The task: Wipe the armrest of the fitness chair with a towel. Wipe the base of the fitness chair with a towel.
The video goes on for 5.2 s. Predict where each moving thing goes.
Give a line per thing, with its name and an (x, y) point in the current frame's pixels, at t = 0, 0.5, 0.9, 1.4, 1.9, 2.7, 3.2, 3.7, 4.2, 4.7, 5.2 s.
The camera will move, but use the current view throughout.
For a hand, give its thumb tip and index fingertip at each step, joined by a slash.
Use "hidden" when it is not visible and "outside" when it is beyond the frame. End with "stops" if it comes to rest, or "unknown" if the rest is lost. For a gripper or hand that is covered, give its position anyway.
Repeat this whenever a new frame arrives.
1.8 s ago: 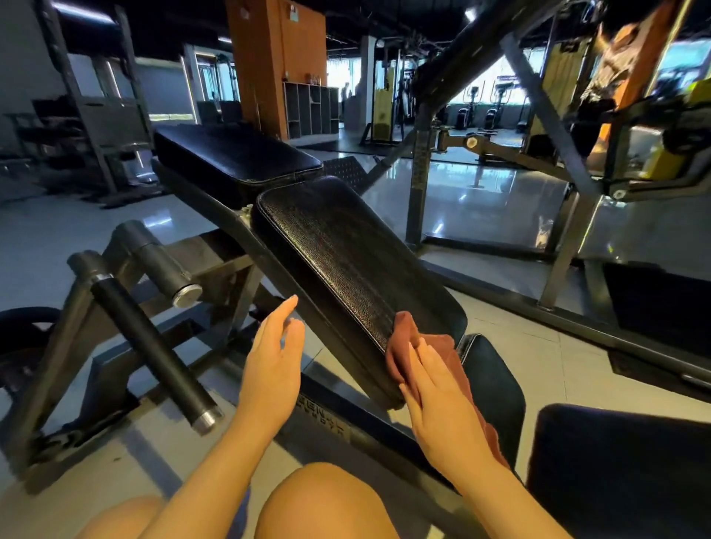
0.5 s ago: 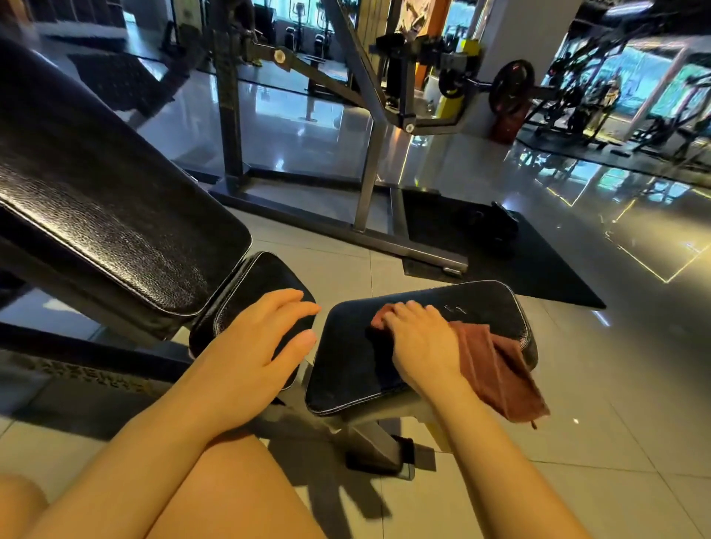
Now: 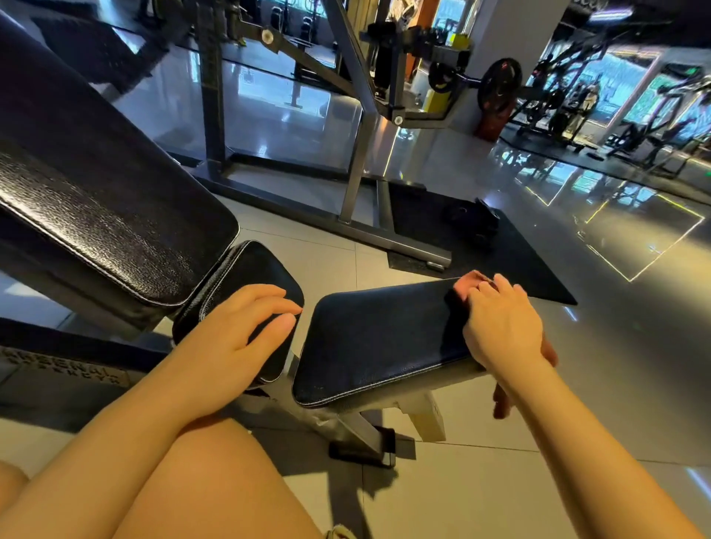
reddish-brown towel: (475, 287) (532, 344) (315, 374) (397, 406) (450, 369) (398, 412) (482, 356) (401, 425) (383, 387) (485, 376) (513, 391)
left hand: (299, 313)/(309, 305) (285, 321)/(299, 306) (244, 327)/(262, 323) (238, 344)/(255, 336) (445, 395)/(433, 356) (384, 314)/(385, 291) (478, 433)/(464, 404) (346, 302)/(347, 302) (343, 347)/(321, 323) (501, 305)/(488, 268) (522, 330)/(486, 274)
right hand: (461, 321)/(468, 298) (441, 313)/(443, 296) (318, 408)/(307, 375) (391, 336)/(394, 323) (494, 322)/(472, 313) (464, 375)/(464, 339) (550, 338)/(557, 292) (459, 436)/(472, 447) (426, 415)/(441, 419) (521, 416)/(527, 430) (561, 439)/(559, 456)

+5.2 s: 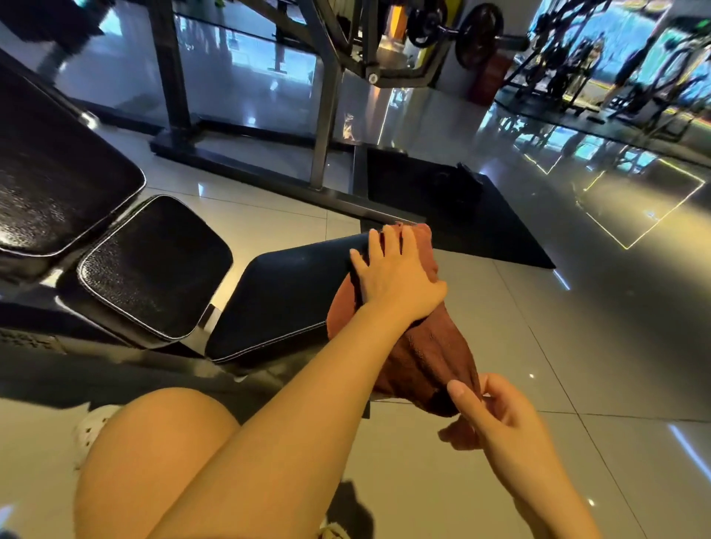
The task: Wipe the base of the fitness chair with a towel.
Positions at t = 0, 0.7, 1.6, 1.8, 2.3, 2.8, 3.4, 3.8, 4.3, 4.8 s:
reddish-brown towel: (417, 339) (426, 416) outside outside hidden hidden hidden hidden hidden hidden
left hand: (439, 279)/(406, 222) (443, 347)/(463, 330) outside unknown
right hand: (446, 382)/(449, 400) (441, 427)/(455, 452) outside outside unknown

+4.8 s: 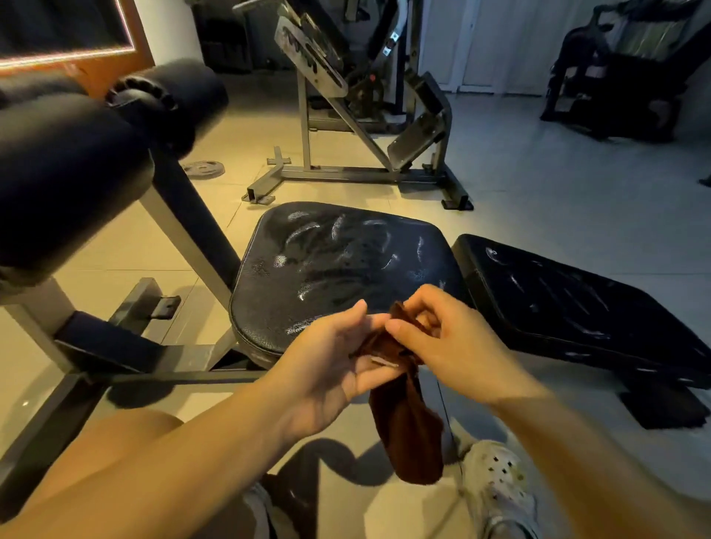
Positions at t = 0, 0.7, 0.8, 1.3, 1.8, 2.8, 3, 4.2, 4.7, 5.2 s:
reddish-brown towel: (402, 400) (384, 362) (383, 357) (405, 337) (380, 335) (376, 368) (367, 373) (293, 295) (358, 332) (332, 332)
left hand: (370, 305)/(407, 323) (359, 283)/(400, 286) (379, 297)/(396, 295) (386, 308)/(384, 302) (353, 305)/(361, 302) (337, 363)/(330, 349) (325, 361)/(314, 348) (223, 273)/(223, 253) (267, 268)/(277, 256) (270, 294)/(292, 283)
right hand: (384, 316)/(391, 321) (375, 302)/(380, 291) (395, 294)/(380, 294) (433, 247)/(414, 240) (428, 284)/(418, 293) (426, 309)/(416, 318) (421, 313)/(414, 324) (210, 287)/(227, 255) (368, 295)/(401, 278) (249, 312)/(291, 289)

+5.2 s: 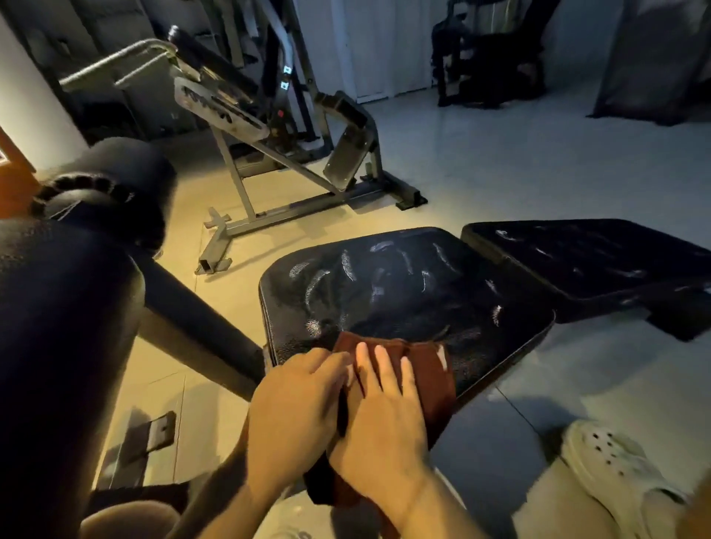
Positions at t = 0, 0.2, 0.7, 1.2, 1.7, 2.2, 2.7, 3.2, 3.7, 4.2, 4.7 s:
reddish-brown towel: (428, 389) (414, 380) (370, 429) (409, 416) (357, 436) (363, 435) (469, 386) (457, 402) (382, 444) (474, 385) (489, 370)
left hand: (342, 377)/(359, 352) (319, 364)/(331, 350) (341, 371)/(360, 339) (351, 382)/(372, 342) (354, 381)/(375, 345) (353, 376)/(372, 341) (367, 374)/(376, 336) (364, 374)/(376, 336) (360, 379)/(371, 333) (360, 373)/(371, 338) (385, 379)/(388, 341)
right hand: (327, 411)/(347, 356) (326, 415)/(344, 393) (404, 378)/(478, 368) (472, 353)/(508, 356) (408, 395)/(467, 400) (412, 388)/(479, 393) (499, 337)/(545, 340) (501, 337)/(540, 340) (417, 436)/(456, 423) (509, 349)/(533, 348) (531, 319)/(563, 323)

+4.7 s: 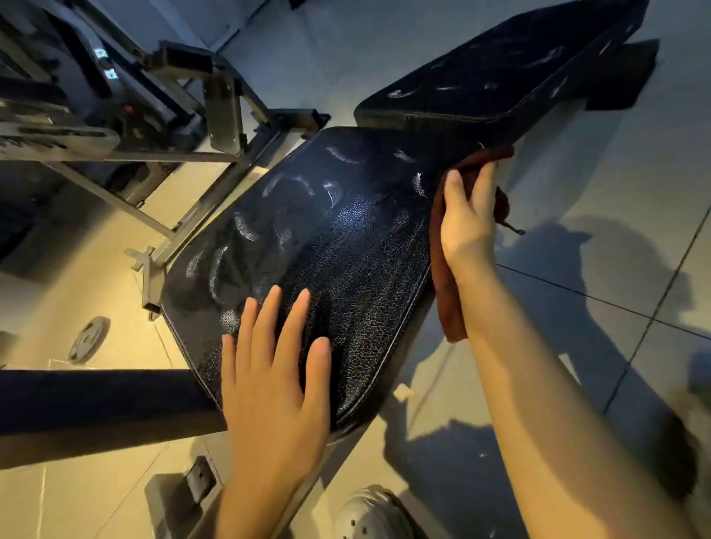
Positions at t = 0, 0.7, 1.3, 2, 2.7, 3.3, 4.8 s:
reddish-brown towel: (442, 250) (433, 255) (414, 240) (416, 275) (424, 295) (429, 291) (495, 214)
left hand: (313, 336)/(303, 289) (303, 335)/(295, 289) (303, 335)/(298, 291) (301, 338)/(300, 295) (305, 341)/(307, 300) (305, 341)/(305, 300) (299, 346)/(300, 304)
right hand: (454, 167)/(493, 152) (436, 175)/(476, 141) (404, 240)/(454, 188) (405, 278)/(460, 235) (445, 264)/(468, 226) (458, 237)/(477, 214) (446, 199)/(477, 169)

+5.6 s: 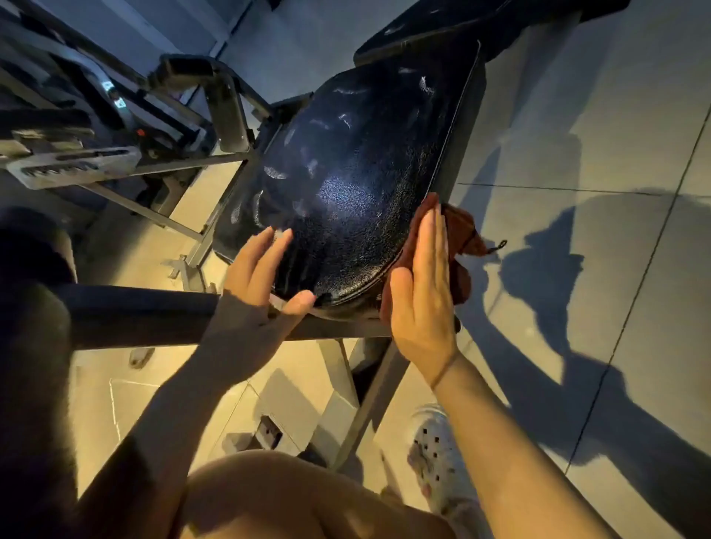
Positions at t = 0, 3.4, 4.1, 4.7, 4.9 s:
reddish-brown towel: (455, 244) (414, 338) (386, 304) (357, 326) (384, 315)
left hand: (310, 292)/(288, 228) (356, 304)/(357, 279) (337, 288)/(335, 291) (323, 291)/(320, 290) (327, 286)/(326, 289)
right hand: (401, 255)/(435, 208) (349, 331)/(386, 279) (422, 269)/(446, 252) (403, 319)/(415, 298) (441, 289)/(442, 284)

